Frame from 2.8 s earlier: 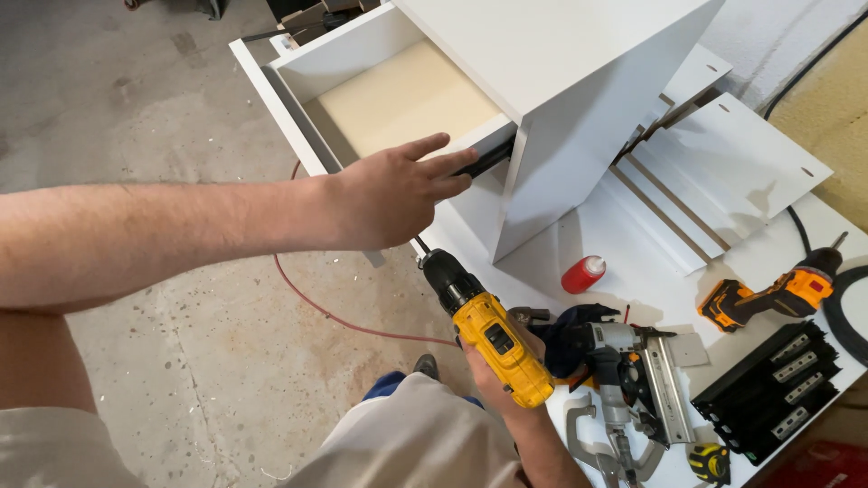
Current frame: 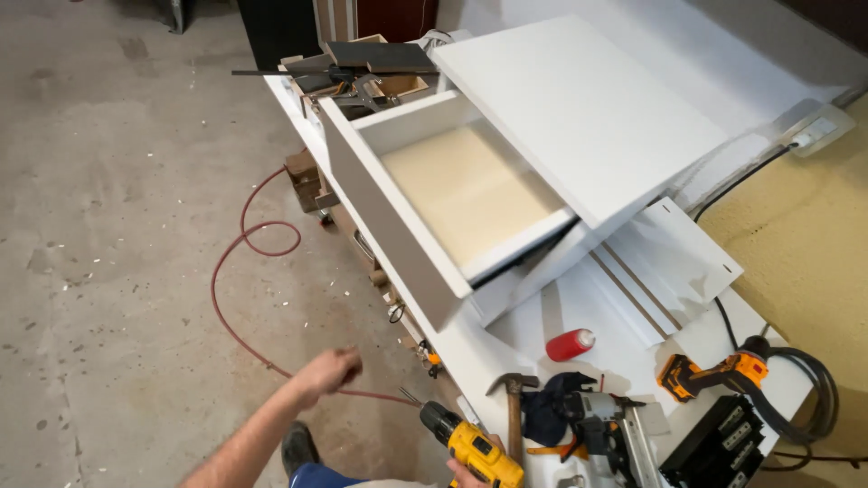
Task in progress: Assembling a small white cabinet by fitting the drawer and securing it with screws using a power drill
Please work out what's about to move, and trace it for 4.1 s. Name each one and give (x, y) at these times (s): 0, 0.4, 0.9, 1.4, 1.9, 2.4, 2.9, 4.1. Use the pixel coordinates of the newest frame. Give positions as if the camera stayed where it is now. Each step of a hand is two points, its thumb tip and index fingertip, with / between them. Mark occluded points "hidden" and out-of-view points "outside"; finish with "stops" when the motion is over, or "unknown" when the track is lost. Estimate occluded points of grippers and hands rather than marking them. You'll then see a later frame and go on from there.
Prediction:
yellow and black cordless drill: (471, 446) (345, 347) (346, 266) (331, 237) (270, 194) (271, 56) (276, 56) (325, 105)
small screw: hidden hidden (264, 159) (325, 116) (338, 61) (315, 53) (318, 54) (365, 124)
left hand: (360, 356)/(353, 373) (242, 349)/(230, 343) (267, 176)/(271, 174) (324, 134)/(330, 138) (351, 95)/(352, 96) (323, 93)/(319, 99) (325, 92)/(323, 100) (320, 101)/(316, 107)
right hand: (447, 460)/(471, 448) (324, 357)/(331, 360) (326, 268)/(324, 267) (316, 222)/(328, 228) (280, 173)/(280, 187) (244, 53)/(282, 66) (325, 93)/(339, 94) (369, 161)/(378, 154)

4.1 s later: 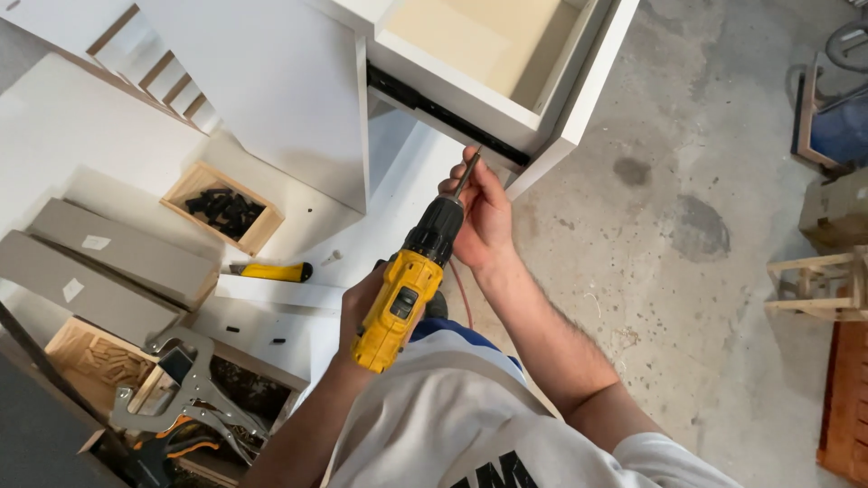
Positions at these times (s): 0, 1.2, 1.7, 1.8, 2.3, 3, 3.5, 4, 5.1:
yellow and black cordless drill: (406, 289) (406, 274) (406, 274) (407, 274) (416, 274) (423, 276) (428, 276) (427, 272) (436, 267)
small screw: (479, 152) (486, 142) (486, 142) (487, 141) (496, 139) stops
left hand: (409, 296)/(412, 302) (427, 282)/(420, 271) (430, 283)/(423, 275) (429, 283)/(423, 270) (436, 287)/(428, 269) (433, 289)/(423, 261) (438, 284)/(430, 278) (432, 272)/(429, 273) (441, 268)/(443, 248)
right hand: (476, 164)/(465, 154) (484, 153)/(474, 141) (483, 152)/(474, 140) (484, 153)/(474, 139) (573, 91)/(554, 93) (490, 84)/(542, 104) (493, 87)/(540, 108) (491, 87)/(540, 110) (494, 87)/(549, 106)

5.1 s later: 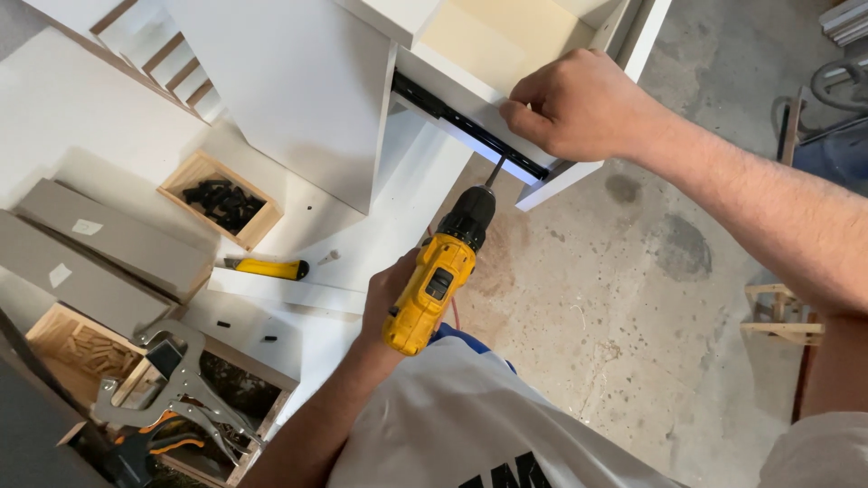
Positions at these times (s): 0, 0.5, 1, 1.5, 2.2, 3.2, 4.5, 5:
yellow and black cordless drill: (437, 277) (443, 279) (441, 284) (439, 285) (446, 283) (441, 285) (409, 315) (395, 359)
left hand: (442, 278)/(445, 257) (451, 286)/(431, 227) (451, 295)/(446, 267) (447, 292)/(442, 259) (457, 294)/(458, 282) (463, 300)/(445, 277) (401, 293)/(415, 291) unknown
right hand: (509, 106)/(560, 128) (504, 99)/(543, 128) (503, 102)/(532, 131) (499, 107)/(525, 132) (497, 112)/(520, 132) (507, 96)/(550, 130) (494, 174)/(490, 182) (433, 274)/(434, 271)

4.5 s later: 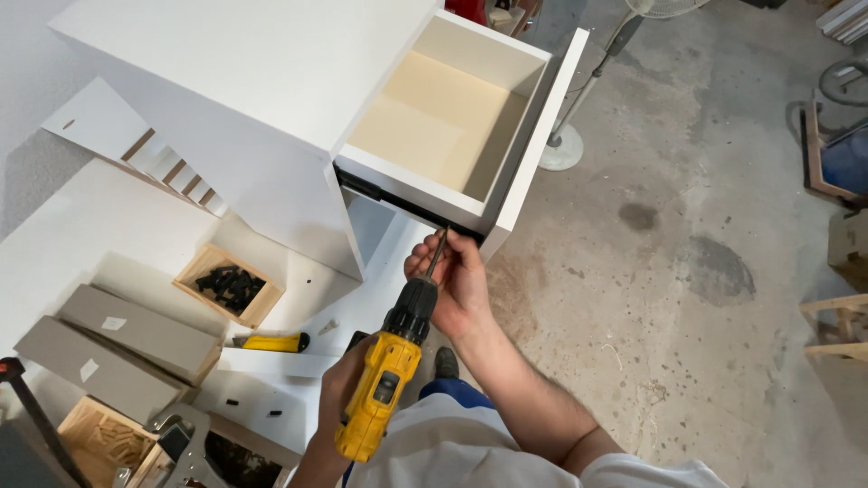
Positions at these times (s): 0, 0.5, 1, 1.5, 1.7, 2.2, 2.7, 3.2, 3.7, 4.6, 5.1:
yellow and black cordless drill: (385, 375) (399, 422) (406, 446) (352, 420) (330, 415) (299, 405) (312, 401) stops
white drawer with grey front: (458, 138) (458, 138) (458, 138) (458, 138) (458, 138) (458, 138) (482, 115) (417, 89) (403, 91) (385, 101) (440, 113)
right hand: (444, 234)/(441, 241) (413, 331)/(414, 328) (402, 323)/(401, 321) (272, 349)/(275, 349) (241, 365)/(245, 364) (289, 345)/(289, 342) (515, 173)/(505, 187) (416, 122)/(412, 133) (400, 123)/(407, 123) (405, 131)/(403, 131) (459, 167)/(459, 163)

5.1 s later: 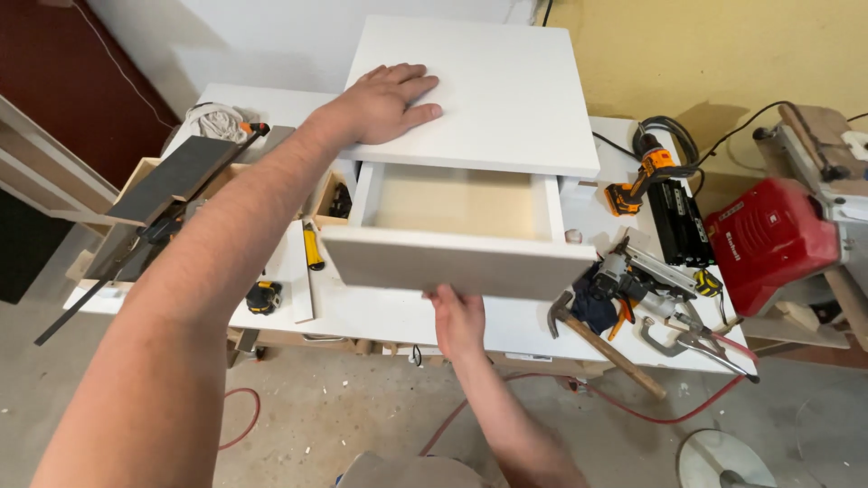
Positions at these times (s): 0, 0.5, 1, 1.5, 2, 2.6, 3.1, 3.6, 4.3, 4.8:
white drawer with grey front: (458, 233) (457, 201) (455, 193) (463, 268) (453, 196) (461, 226) (458, 216) (454, 196) stops
left hand: (438, 105)/(435, 77) (428, 107)/(433, 83) (428, 108)/(435, 83) (431, 108)/(438, 84) (429, 111)/(436, 87) (433, 107)/(439, 84) (429, 108)/(436, 84) (428, 110)/(436, 86) (396, 148)/(403, 127) outside
right hand: (439, 283)/(444, 282) (449, 226)/(455, 228) (453, 212)/(460, 217) (456, 336)/(456, 344) (450, 213)/(457, 215) (455, 268)/(459, 267) (457, 251)/(463, 254) (454, 213)/(459, 224) outside unknown

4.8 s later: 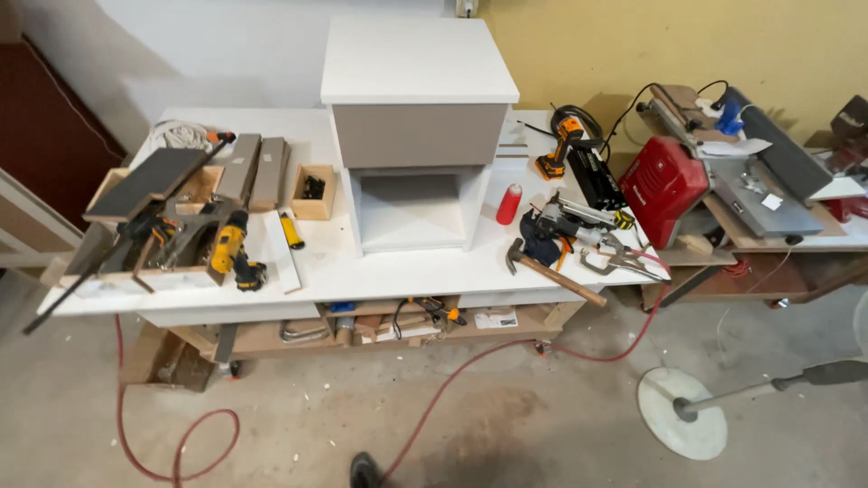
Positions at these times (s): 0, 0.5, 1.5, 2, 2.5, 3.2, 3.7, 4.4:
white drawer with grey front: (418, 134) (418, 134) (418, 134) (418, 134) (418, 134) (418, 134) (420, 128) (430, 188)
left hand: (400, 467)/(396, 462) outside outside outside outside (335, 339)/(334, 335) (302, 154)/(303, 147) (362, 48)/(365, 47)

